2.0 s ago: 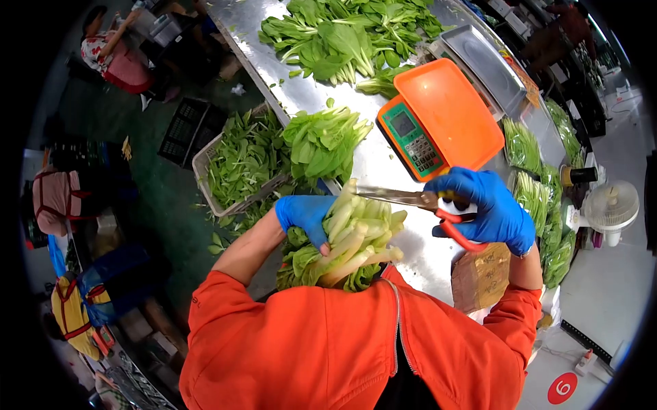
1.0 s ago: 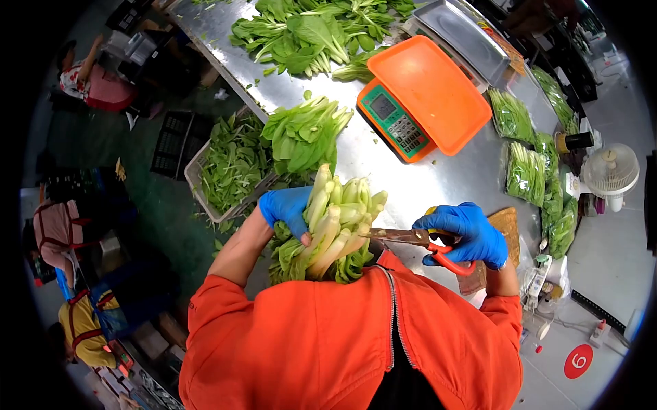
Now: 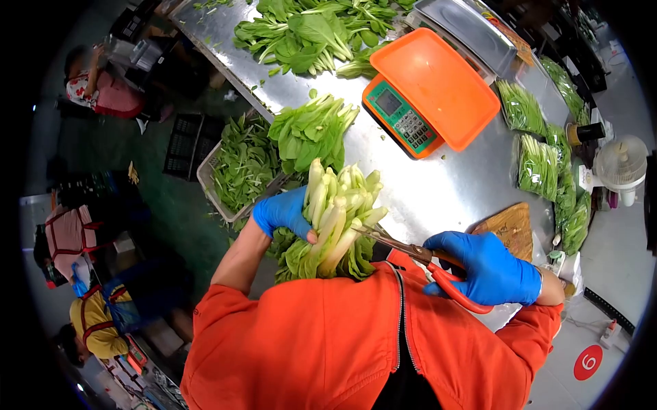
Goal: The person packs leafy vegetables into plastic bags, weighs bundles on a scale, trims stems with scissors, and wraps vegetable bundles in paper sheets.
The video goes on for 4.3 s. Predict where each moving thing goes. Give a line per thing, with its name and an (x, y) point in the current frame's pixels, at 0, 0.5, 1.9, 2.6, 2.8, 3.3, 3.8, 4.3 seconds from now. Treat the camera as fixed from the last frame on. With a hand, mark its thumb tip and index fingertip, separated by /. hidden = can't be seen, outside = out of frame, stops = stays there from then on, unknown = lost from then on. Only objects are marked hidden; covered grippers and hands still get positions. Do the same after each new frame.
bunch of bok choy: (331, 225) (330, 224) (340, 238) (341, 237) (340, 235) (339, 230) stops
red and yellow handled scissors: (425, 258) (419, 256) (469, 225) (454, 222) (449, 221) (456, 226) (459, 208) (430, 205)
left hand: (313, 243)/(347, 197) (310, 240)/(347, 191) (332, 268)/(374, 214) (330, 266)/(378, 217) (331, 262)/(379, 211) (332, 258)/(379, 208) (330, 256)/(377, 205) (330, 257)/(373, 208)
right hand: (429, 292)/(432, 252) (421, 284)/(417, 247) (467, 244)/(459, 207) (460, 228)/(437, 202) (450, 232)/(432, 201) (458, 232)/(454, 209) (461, 231)/(457, 189) (431, 220)/(425, 191)

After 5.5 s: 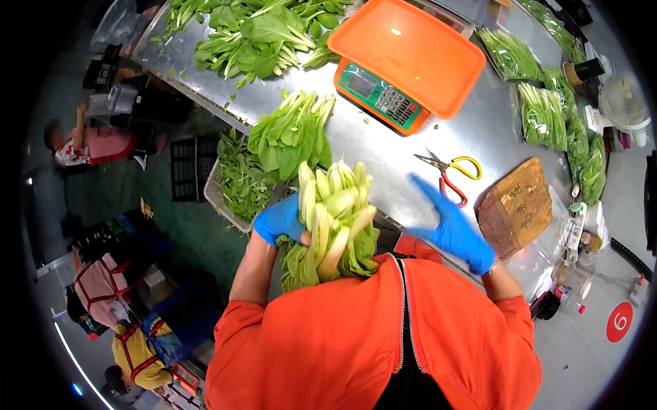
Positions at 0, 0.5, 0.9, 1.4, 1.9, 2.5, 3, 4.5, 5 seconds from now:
bunch of bok choy: (331, 223) (349, 220) (316, 234) (382, 192) (471, 221) (545, 252) (531, 208) (527, 198) (526, 199)
left hand: (317, 247)/(338, 193) (348, 196)/(341, 186) (312, 220)/(300, 199) (387, 204)/(373, 145) (474, 214)/(477, 172) (565, 249)/(565, 228) (564, 208)/(544, 172) (535, 164)/(534, 160) (537, 177)/(534, 165)
right hand: (407, 233)/(416, 177) (343, 217)/(344, 190) (312, 243)/(310, 206) (392, 214)/(405, 156) (490, 217)/(505, 188) (562, 238)/(555, 229) (554, 199)/(547, 200) (544, 196)/(554, 198) (544, 195)/(554, 195)

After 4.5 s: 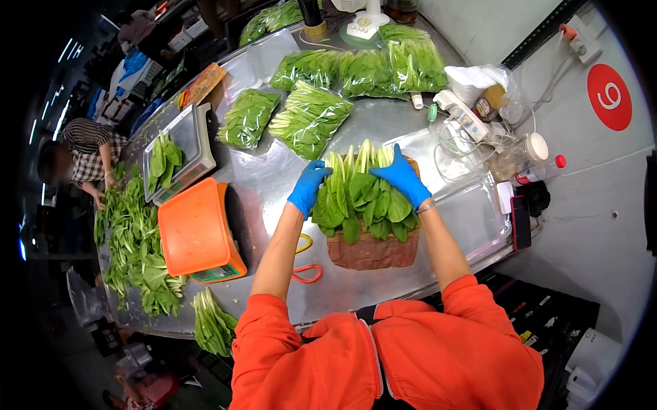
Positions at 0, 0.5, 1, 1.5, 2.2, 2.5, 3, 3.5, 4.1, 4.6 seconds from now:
bunch of bok choy: (363, 195) (367, 193) (372, 194) (374, 193) (371, 194) (376, 206) (376, 204) (368, 207) stops
left hand: (331, 169)/(329, 166) (350, 169)/(340, 163) (306, 185)/(300, 170) (366, 154)/(352, 143) (368, 156)/(358, 154) (371, 169)/(368, 164) (364, 169)/(334, 159) (369, 179)/(344, 166) (357, 177)/(353, 176) (362, 186)/(352, 178)
right hand: (373, 171)/(397, 145) (372, 171)/(394, 144) (372, 171)/(393, 145) (377, 164)/(395, 149) (371, 169)/(369, 164) (381, 181)/(380, 167) (392, 181)/(409, 165) (386, 184)/(391, 177) (396, 185)/(403, 169) (389, 189)/(395, 174)

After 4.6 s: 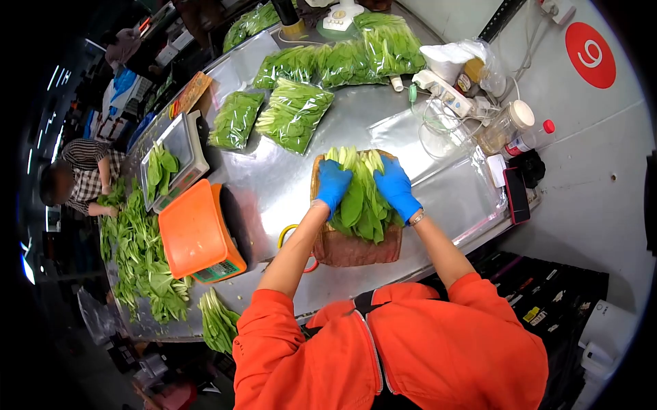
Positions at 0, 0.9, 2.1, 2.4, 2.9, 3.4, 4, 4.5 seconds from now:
left hand: (349, 172)/(339, 165) (351, 171)/(340, 164) (352, 165)/(343, 155) (336, 161)/(329, 164) (348, 166)/(346, 167) (319, 158)/(323, 160) (352, 176)/(343, 175) (333, 173)/(326, 167)
right hand: (375, 171)/(381, 157) (376, 169)/(395, 152) (374, 161)/(384, 154) (391, 162)/(392, 153) (384, 163)/(387, 173) (383, 168)/(380, 165) (385, 169)/(384, 165) (385, 170)/(384, 173)

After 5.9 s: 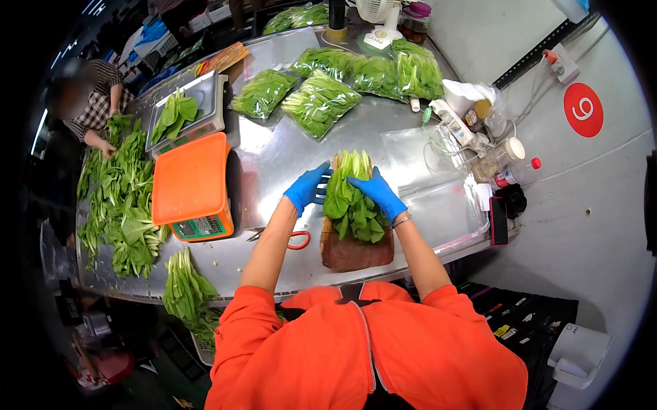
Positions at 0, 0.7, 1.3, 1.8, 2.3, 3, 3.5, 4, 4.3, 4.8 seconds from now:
bunch of bok choy: (354, 197) (357, 204) (356, 205) (362, 207) (369, 210) (343, 204) (327, 198) (267, 220) (243, 267) (254, 282)
brown paper wrapping sheet: (356, 230) (356, 235) (348, 236) (355, 236) (364, 236) (350, 238) (347, 232) (268, 237) (256, 271) (260, 293)
left hand: (330, 164)/(337, 174) (340, 174)/(341, 180) (352, 185)/(342, 184) (358, 180)/(349, 178) (353, 184)/(356, 188) (339, 197)/(319, 188) (326, 206)/(319, 193) (276, 227)/(260, 190) (254, 279)/(254, 251) (265, 275)/(258, 251)
right hand: (347, 179)/(374, 169) (351, 177)/(359, 167) (352, 175)/(352, 169) (364, 185)/(361, 175) (347, 181)/(369, 171) (335, 211)/(354, 171) (326, 208)/(338, 171) (263, 234)/(276, 197) (258, 294)/(258, 252) (269, 254)/(262, 256)

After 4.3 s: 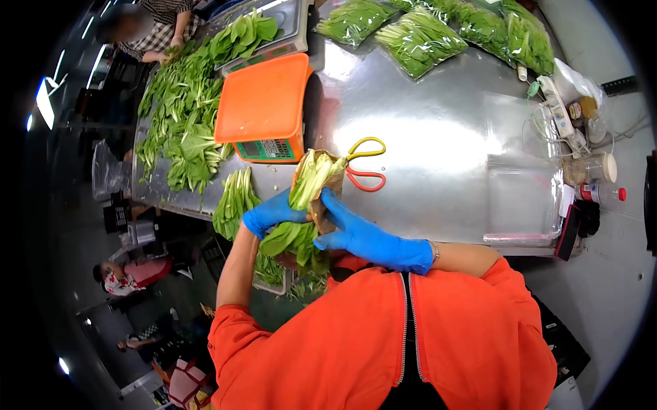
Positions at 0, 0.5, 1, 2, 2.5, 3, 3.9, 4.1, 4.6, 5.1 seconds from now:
bunch of bok choy: (305, 205) (313, 221) (316, 220) (304, 232) (299, 247) (289, 294) (291, 290) (290, 290) (286, 290) (298, 284)
red and yellow handled scissors: (355, 165) (355, 165) (355, 165) (359, 195) (341, 206) (293, 255) (308, 238) (305, 242) (311, 235) (339, 224)
brown paper wrapping sheet: (318, 210) (315, 232) (327, 227) (319, 237) (312, 253) (303, 293) (305, 289) (304, 291) (301, 296) (309, 297)
left hand: (314, 220)/(321, 187) (327, 216)/(325, 186) (325, 216)/(325, 182) (311, 233)/(305, 197) (306, 249)/(297, 214) (290, 292)/(279, 275) (298, 299)/(283, 271) unknown
right hand: (314, 242)/(325, 191) (337, 196)/(329, 196) (362, 187)/(360, 178) (359, 216)/(360, 185) (342, 221)/(341, 201) (298, 258)/(292, 251) (311, 253)/(303, 242) (306, 254)/(300, 245) (313, 242)/(303, 229) (346, 233)/(333, 224)

